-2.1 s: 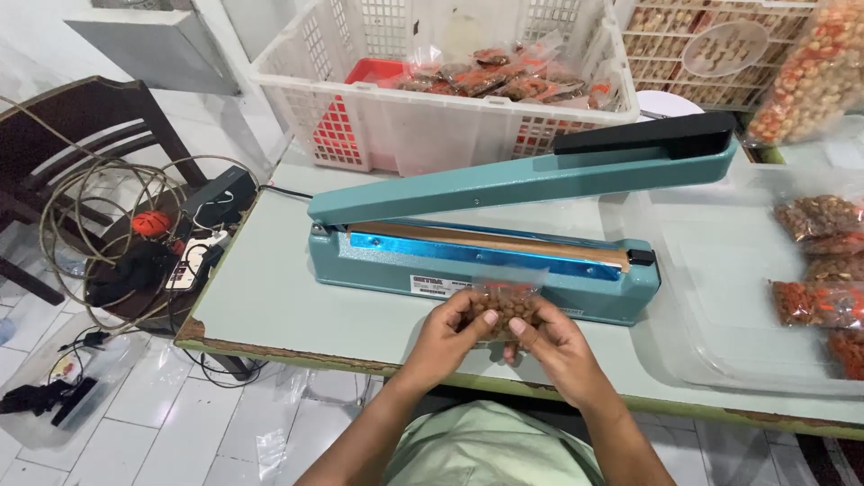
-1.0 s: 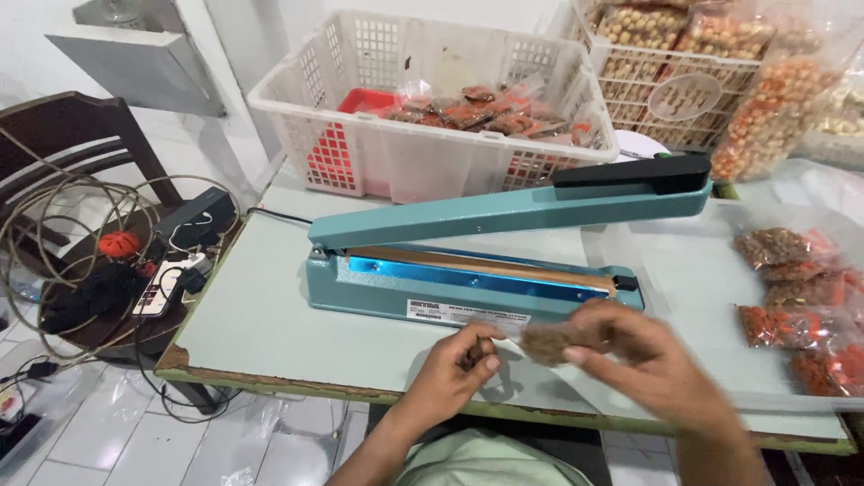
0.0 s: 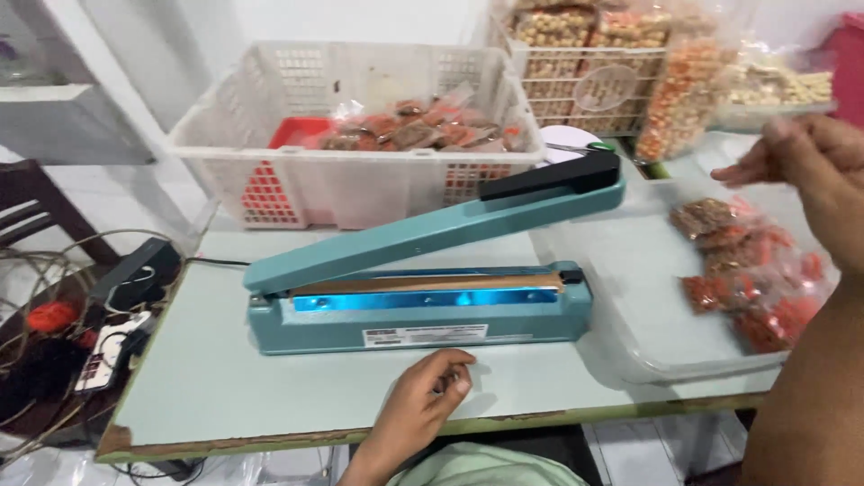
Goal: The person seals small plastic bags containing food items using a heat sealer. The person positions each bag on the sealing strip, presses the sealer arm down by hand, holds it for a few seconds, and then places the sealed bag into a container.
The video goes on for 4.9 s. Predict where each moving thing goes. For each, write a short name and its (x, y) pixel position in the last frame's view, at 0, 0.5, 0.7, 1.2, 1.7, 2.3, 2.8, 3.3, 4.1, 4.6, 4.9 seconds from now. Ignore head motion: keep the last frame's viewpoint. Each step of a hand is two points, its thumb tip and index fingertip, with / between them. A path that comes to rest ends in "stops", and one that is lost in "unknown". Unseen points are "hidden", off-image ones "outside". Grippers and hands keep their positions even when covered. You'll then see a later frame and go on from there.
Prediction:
small clear snack bag with orange print: hidden hidden (791, 298) (790, 275) (490, 355) (454, 343) (460, 346) (463, 348) (464, 351) stops
left hand: (468, 377)/(474, 364) (462, 364)/(469, 357) (462, 359)/(469, 351) (453, 339)/(456, 329) (499, 370)/(498, 332) (457, 360)/(447, 345) (459, 362)/(445, 369) (463, 366)/(449, 371) (459, 356)/(448, 374) (454, 363)/(453, 360) (458, 358)/(453, 360)
right hand: (772, 121)/(750, 160) (777, 281)/(790, 272) (781, 303)/(802, 275) (824, 270)/(807, 267) (514, 327)/(508, 334) (461, 364)/(457, 343) (464, 369)/(464, 361) (463, 374)/(462, 370) (468, 364)/(457, 381) (458, 376)/(444, 375) (458, 382)/(450, 382)

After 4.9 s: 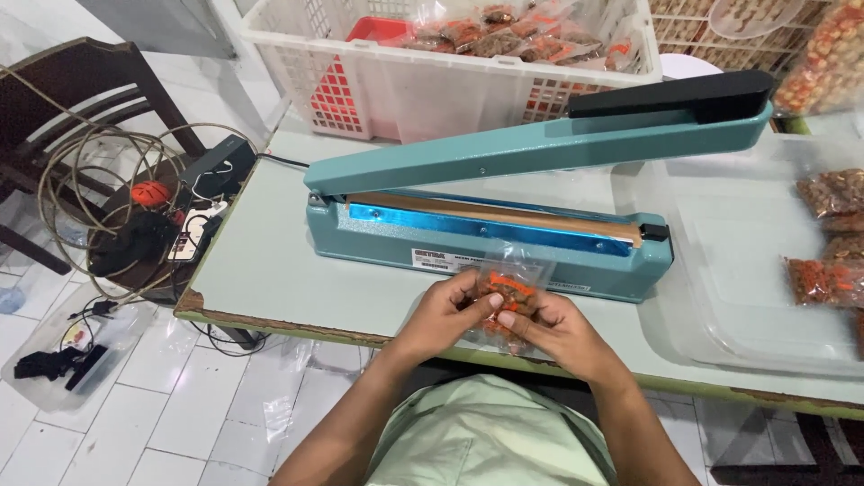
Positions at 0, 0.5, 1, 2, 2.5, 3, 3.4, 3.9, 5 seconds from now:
small clear snack bag with orange print: (509, 297) (510, 300) (506, 302) (502, 297) (500, 297) (500, 298) (500, 297) (498, 293) (497, 277)
left hand: (505, 297)/(499, 298) (502, 295)/(490, 299) (499, 297)/(489, 302) (493, 286)/(497, 280) (502, 296)/(495, 287) (491, 289)/(482, 284) (490, 282)/(487, 285) (492, 281)/(487, 279) (477, 251)/(478, 267)
right hand: (500, 320)/(492, 319) (501, 318)/(491, 300) (504, 318)/(510, 298) (508, 300)/(494, 281) (524, 291)/(504, 279) (519, 285)/(501, 271) (521, 287)/(504, 277) (501, 315)/(504, 281) (529, 260)/(519, 264)

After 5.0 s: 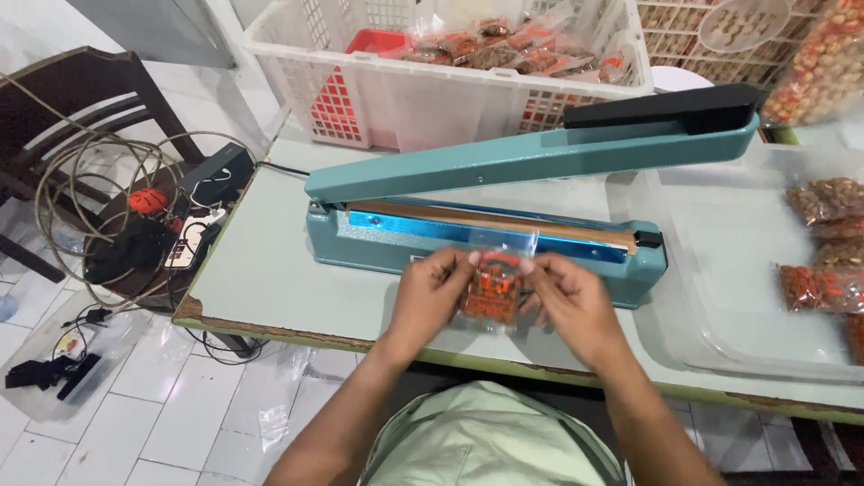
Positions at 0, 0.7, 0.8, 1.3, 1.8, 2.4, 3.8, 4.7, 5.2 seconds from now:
small clear snack bag with orange print: (494, 285) (482, 256) (474, 253) (483, 255) (481, 247) stops
teal heat sealer arm with black handle: (535, 157) (535, 157) (535, 157) (535, 157) (535, 157) (535, 157) (535, 157) (486, 201) (487, 203)
left hand: (474, 258)/(475, 275) (472, 222)/(472, 238) (464, 221)/(459, 227) (471, 273)/(479, 252) (464, 250)/(471, 241) (475, 262)/(474, 241) (474, 265)/(470, 242) stops
right hand: (526, 268)/(516, 272) (494, 257)/(477, 225) (490, 256)/(476, 221) (490, 249)/(477, 218) (494, 235)/(480, 214) (490, 229)/(477, 226) outside (610, 150)/(613, 151) (616, 168)/(606, 173)

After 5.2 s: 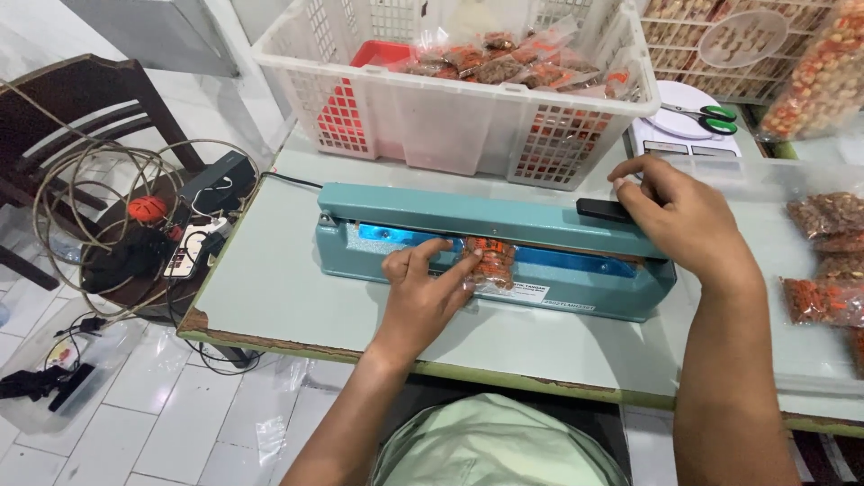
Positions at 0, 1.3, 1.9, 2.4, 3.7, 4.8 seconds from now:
left hand: (477, 278)/(476, 261) (654, 309)/(649, 231) (641, 302)/(647, 215) (647, 296)/(648, 217) stops
right hand: (626, 185)/(615, 189) (638, 190)/(624, 205) (640, 194)/(629, 208) (634, 193)/(619, 195) stops

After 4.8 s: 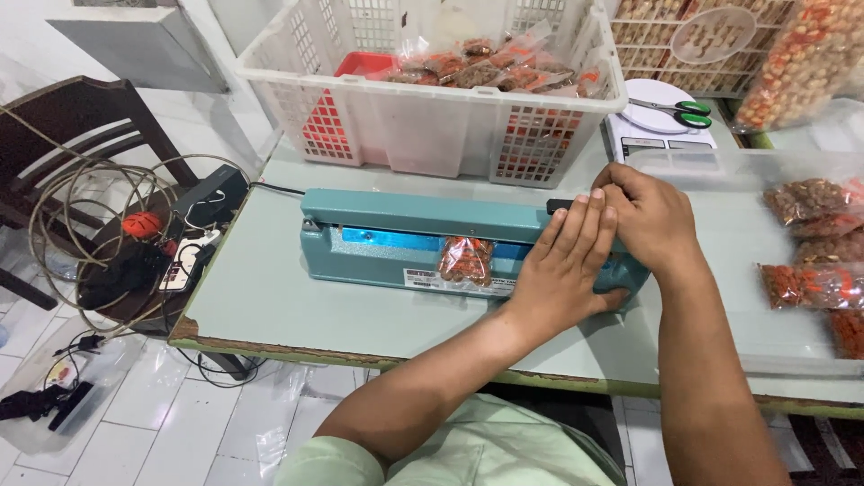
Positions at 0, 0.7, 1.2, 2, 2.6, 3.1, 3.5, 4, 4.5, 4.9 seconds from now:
small clear snack bag with orange print: (466, 261) (466, 261) (466, 261) (471, 262) (470, 262) (472, 258) (470, 255) (468, 249) (492, 275) (513, 297)
teal heat sealer arm with black handle: (473, 216) (474, 215) (475, 215) (478, 220) (477, 217) (498, 196) (515, 174) stops
left hand: (628, 288)/(617, 211) (628, 288)/(618, 211) (623, 297)/(622, 209) (471, 279)/(479, 267) (469, 281)/(478, 264) (471, 282)/(478, 266) (465, 284)/(471, 265) (462, 266)/(463, 247) (489, 299)/(493, 297) (490, 317)/(483, 290)
right hand: (606, 187)/(591, 190) (606, 186)/(592, 190) (614, 183)/(597, 184) (621, 190)/(603, 202) (617, 186)/(605, 198) (648, 118)/(633, 124) (693, 147)/(688, 132) (584, 270)/(579, 268) (532, 300)/(499, 286) (523, 304)/(509, 277)

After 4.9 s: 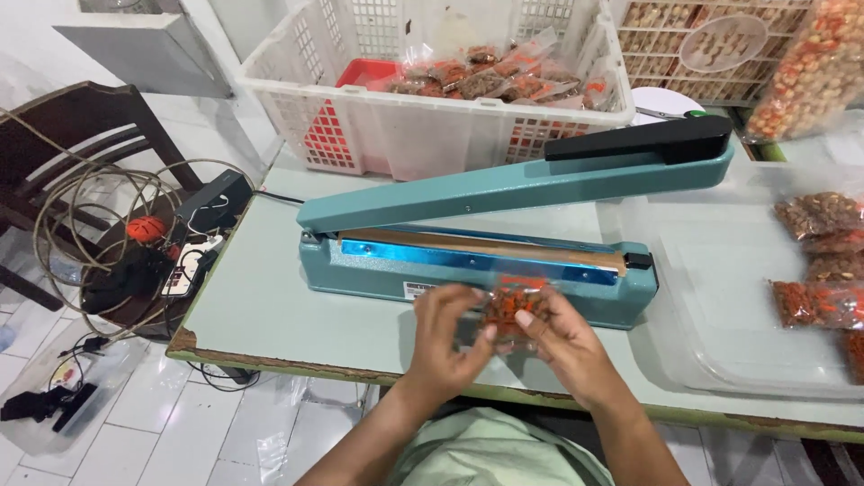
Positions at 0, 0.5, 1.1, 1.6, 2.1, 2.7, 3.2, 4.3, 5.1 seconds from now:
small clear snack bag with orange print: (513, 308) (498, 334) (489, 333) (485, 320) (512, 307) (499, 332) (503, 317) (547, 323) hidden
left hand: (489, 329)/(482, 301) (487, 311)/(494, 313) (475, 301)/(477, 316) (474, 321)/(471, 334) (491, 344)/(498, 325) (497, 325)/(492, 317) (495, 321)/(490, 313) (444, 317)/(475, 296) (456, 318)/(492, 308)
right hand: (523, 316)/(510, 286) (516, 318)/(501, 315) (523, 315)/(517, 311) (497, 347)/(493, 330) (508, 336)/(493, 318) (522, 325)/(509, 314) (507, 329)/(492, 311) (571, 350)/(563, 312) (699, 9)/outside

